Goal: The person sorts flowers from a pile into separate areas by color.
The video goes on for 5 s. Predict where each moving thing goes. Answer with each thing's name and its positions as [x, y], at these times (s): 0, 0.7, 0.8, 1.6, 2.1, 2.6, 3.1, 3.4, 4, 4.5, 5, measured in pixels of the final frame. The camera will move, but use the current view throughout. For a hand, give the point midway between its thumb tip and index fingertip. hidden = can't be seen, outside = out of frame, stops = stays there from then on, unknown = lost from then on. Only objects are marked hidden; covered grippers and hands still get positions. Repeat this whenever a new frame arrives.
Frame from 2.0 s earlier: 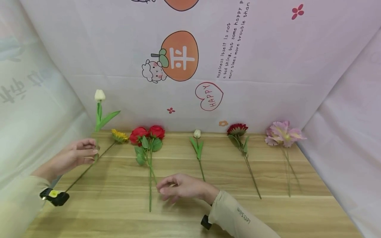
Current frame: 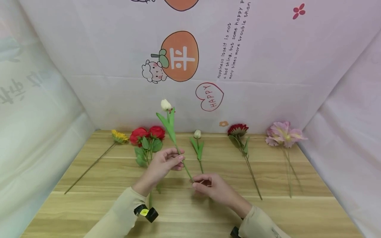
white tulip: [176, 143] [179, 151] [180, 149] [198, 157] stops
left hand: [188, 156] [189, 158] [189, 158] [202, 164] [203, 162] [205, 163] [204, 163] [204, 162] [199, 164] [179, 155] [155, 148]
right hand: [195, 184] [203, 183] [205, 183] [214, 181] [211, 182] [212, 185] [209, 186] [209, 186] [208, 183] stops

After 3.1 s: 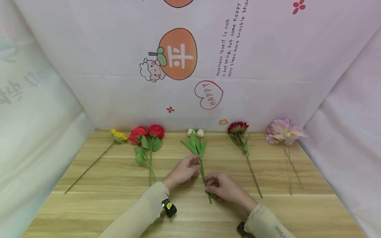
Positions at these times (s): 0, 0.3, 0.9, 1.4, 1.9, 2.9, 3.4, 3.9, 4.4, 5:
yellow flower: [101, 155] [101, 155] [101, 155] [101, 155] [101, 155] [101, 155] [103, 156] [102, 157] [101, 156] [110, 151]
left hand: [204, 161] [204, 161] [199, 163] [179, 154] [154, 147] [103, 156] [102, 160] [101, 161] [101, 159] [114, 153]

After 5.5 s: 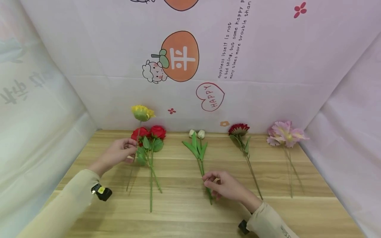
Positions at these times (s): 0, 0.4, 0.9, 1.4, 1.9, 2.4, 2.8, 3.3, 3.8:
yellow flower: [137, 144] [165, 145] [196, 147] [206, 150] [208, 151] [226, 145] [246, 145] [256, 150] hidden
left hand: [141, 147] [169, 147] [200, 149] [211, 150] [212, 150] [208, 158] [189, 170] [167, 177] unknown
right hand: [207, 183] [203, 181] [201, 178] [205, 177] [210, 173] [227, 164] [245, 163] [256, 165] unknown

